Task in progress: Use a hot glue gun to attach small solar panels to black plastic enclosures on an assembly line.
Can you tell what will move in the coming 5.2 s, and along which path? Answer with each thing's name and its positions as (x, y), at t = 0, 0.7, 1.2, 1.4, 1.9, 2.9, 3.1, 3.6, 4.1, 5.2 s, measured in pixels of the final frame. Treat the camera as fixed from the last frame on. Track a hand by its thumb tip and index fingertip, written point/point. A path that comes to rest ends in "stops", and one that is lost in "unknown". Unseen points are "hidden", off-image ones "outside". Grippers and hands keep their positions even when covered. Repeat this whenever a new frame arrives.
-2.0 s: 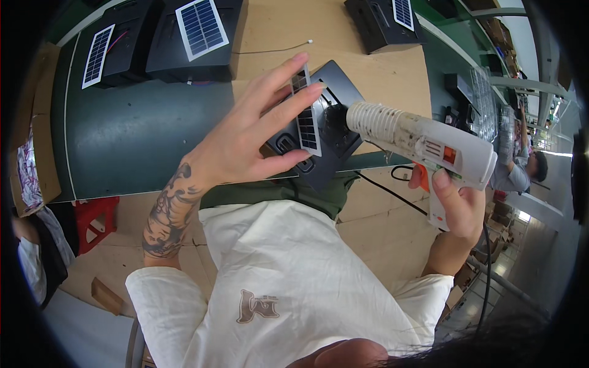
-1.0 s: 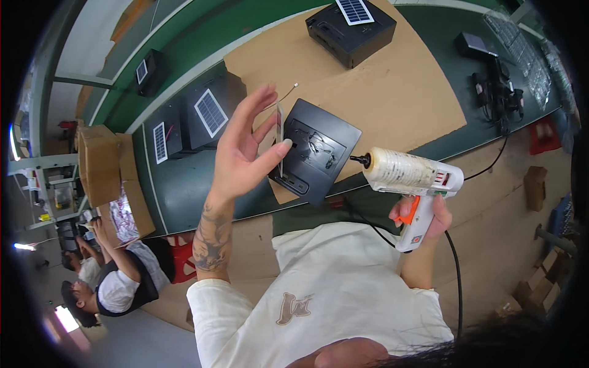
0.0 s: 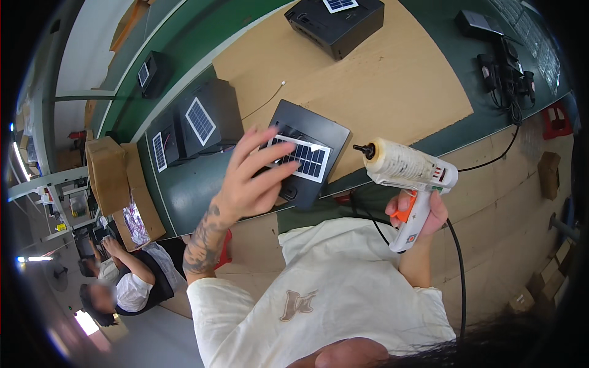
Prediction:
white hot glue gun: (412, 170) (407, 168) (407, 173) (407, 172) (409, 166) (376, 141) (375, 146) (388, 144) (374, 129) (372, 129)
black plastic enclosure: (306, 154) (306, 154) (305, 152) (306, 153) (299, 148) (298, 96) (302, 98) (295, 104) (294, 112) (295, 110)
left hand: (272, 183)/(298, 170) (308, 217)/(309, 170) (318, 214)/(317, 167) (320, 210)/(323, 165) (307, 196)/(306, 148) (244, 116)/(276, 95) (245, 118)/(279, 96) (232, 133)/(258, 110) (235, 147)/(260, 123) (229, 148)/(254, 119)
right hand: (443, 193)/(406, 174) (436, 192)/(401, 173) (435, 196)/(404, 176) (435, 195)/(403, 174) (434, 192)/(403, 171) (400, 181)/(364, 147) (399, 182)/(361, 155) (412, 173)/(388, 130) (382, 156)/(368, 129) (381, 154)/(372, 139)

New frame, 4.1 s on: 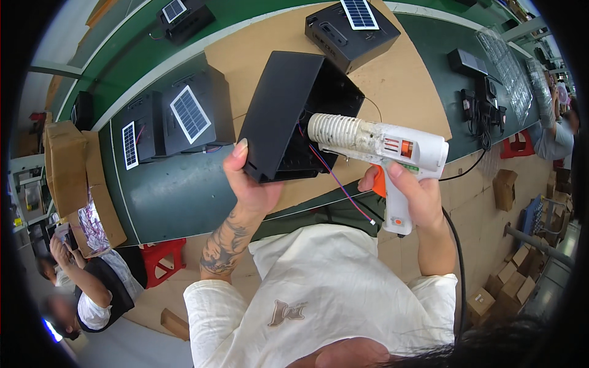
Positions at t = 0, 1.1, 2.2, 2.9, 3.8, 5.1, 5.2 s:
white hot glue gun: (382, 145) (379, 146) (372, 172) (416, 132) (405, 138) (411, 125) (413, 123)
black plastic enclosure: (299, 118) (299, 117) (303, 121) (127, 40) (187, 2) stops
black plastic enclosure: (187, 18) (187, 18) (187, 18) (187, 18) (187, 18) (295, 176) (293, 177)
small solar panel: (174, 10) (174, 10) (174, 10) (174, 10) (174, 10) (293, 168) (292, 171)
left hand: (235, 148)/(264, 125) (227, 148)/(259, 120) (245, 152)/(276, 128) (87, 75)/(121, 35) outside (305, 223)/(333, 166) (306, 225)/(331, 164)
right hand: (389, 171)/(373, 145) (386, 169)/(376, 154) (367, 192)/(380, 144) (426, 156)/(404, 137) (414, 166)/(396, 148) (418, 149)/(405, 135) (419, 148)/(406, 134)

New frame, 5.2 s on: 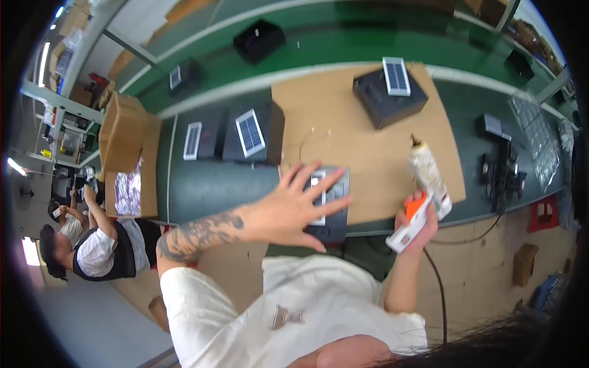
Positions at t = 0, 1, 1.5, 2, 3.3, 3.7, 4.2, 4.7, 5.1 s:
white hot glue gun: (430, 180) (427, 182) (404, 222) (385, 207) (383, 208) (384, 212) (388, 213) (371, 199) (375, 198)
small solar panel: (318, 197) (301, 195) (286, 199) (285, 206) (291, 205) stops
left hand: (318, 244)/(349, 199) (291, 222)/(321, 184) (295, 225)/(290, 185) (298, 230)/(282, 191) (303, 230)/(291, 193) stops
right hand: (431, 203)/(422, 189) (434, 204)/(422, 188) (401, 258)/(402, 216) (408, 224)/(397, 203) (396, 227)/(400, 209) (391, 234)/(404, 208) (399, 244)/(404, 211) (376, 223)/(386, 199) (377, 226)/(390, 206)

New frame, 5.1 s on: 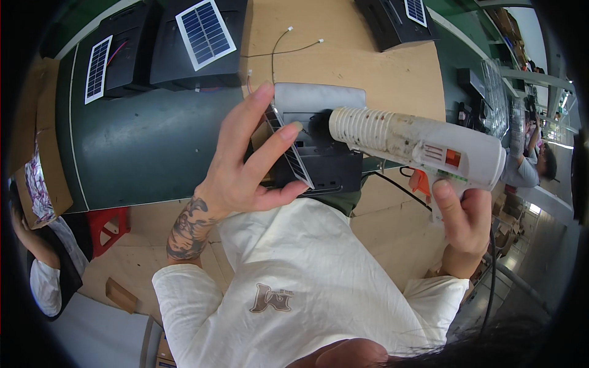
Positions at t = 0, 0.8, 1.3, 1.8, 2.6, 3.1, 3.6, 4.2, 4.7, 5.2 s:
white hot glue gun: (419, 145) (425, 152) (477, 189) (421, 150) (401, 146) (397, 146) (401, 142) (400, 147) (398, 147) (416, 159)
black plastic enclosure: (318, 138) (318, 138) (318, 138) (318, 138) (318, 138) (318, 138) (327, 139) (297, 134) (291, 132) (290, 133)
small solar panel: (289, 146) (288, 145) (286, 145) (286, 130) (317, 135) (308, 132) (324, 132) (292, 128) (279, 130) hidden
left hand: (299, 178)/(295, 127) (298, 177)/(294, 124) (294, 170)/(291, 119) (291, 136)/(296, 105) (307, 159)/(348, 149) (293, 188)/(317, 151) (314, 201)/(341, 152) (282, 197)/(308, 153) (285, 186)/(287, 117) (201, 151)/(252, 113)
right hand: (436, 186)/(431, 157) (437, 193)/(443, 163) (501, 249)/(523, 185) (443, 179)/(420, 154) (418, 172)/(399, 152) (415, 172)/(398, 150) (418, 173)/(398, 148) (411, 176)/(396, 150) (409, 177)/(394, 154) (425, 196)/(413, 165)

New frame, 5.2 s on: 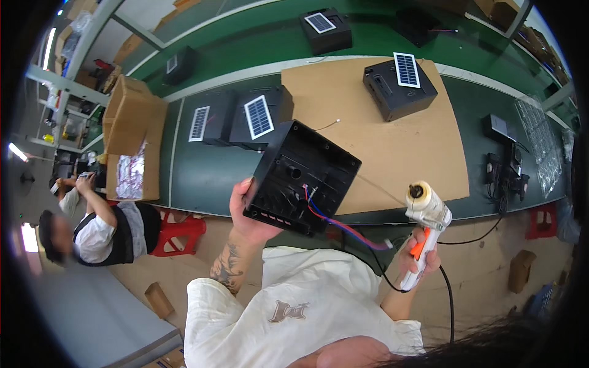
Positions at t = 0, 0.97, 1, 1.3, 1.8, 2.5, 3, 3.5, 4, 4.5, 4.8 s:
white hot glue gun: (427, 212) (382, 190) (382, 191) (382, 192) (385, 194) (386, 193) (376, 204) (429, 174) (422, 175) (441, 182) (439, 180)
black plastic enclosure: (304, 179) (325, 173) (326, 174) (326, 177) (329, 178) (327, 178) (323, 186) (254, 49) (305, 23) (329, 9) (329, 9)
black plastic enclosure: (327, 31) (327, 31) (327, 31) (327, 31) (327, 31) (327, 31) (327, 31) (327, 31) (327, 31) (327, 31) (428, 30)
small solar panel: (319, 22) (319, 22) (319, 22) (319, 22) (319, 22) (319, 22) (319, 22) (319, 22) (319, 22) (319, 22) (434, 21)
left hand: (248, 178)/(281, 164) (268, 185)/(296, 174) (270, 184)/(298, 175) (273, 185)/(299, 177) (277, 190)/(298, 175) (269, 191)/(298, 176) (269, 193)/(295, 185) (209, 60)/(249, 42) (279, 18)/(291, 34) (403, 38)/(402, 8) (410, 48)/(413, 27)
right hand: (435, 248)/(425, 219) (390, 217)/(387, 202) (389, 218)/(386, 203) (390, 221)/(387, 206) (389, 221)/(388, 208) (392, 220)/(388, 209) (376, 233)/(377, 206) (438, 204)/(424, 185) (433, 202)/(419, 183) (443, 210)/(433, 194) (442, 209)/(431, 191)

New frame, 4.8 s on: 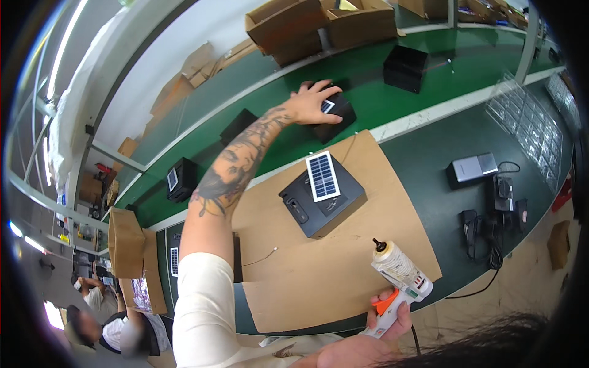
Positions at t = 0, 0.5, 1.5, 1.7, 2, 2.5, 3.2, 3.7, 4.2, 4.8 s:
white hot glue gun: (401, 271) (409, 259) (400, 263) (381, 305) (347, 333) (360, 346) (336, 356) (323, 346) stops
black plastic enclosure: (329, 113) (251, 173) (271, 319) stops
small solar panel: (324, 105) (237, 151) (273, 315) (265, 316) (269, 317) (276, 320) (279, 294) stops
left hand: (339, 125)/(339, 93) (247, 202)/(259, 127) (272, 337)/(272, 311) (268, 336)/(261, 311) (271, 333)/(258, 311) (249, 329)/(258, 317) (256, 306)/(255, 297) stops
right hand: (407, 302)/(395, 285) (413, 290)/(403, 272) (401, 300)/(400, 273) (391, 338)/(384, 306) (354, 364)/(358, 325) outside/(368, 338) outside/(352, 351) outside/(338, 344) stops

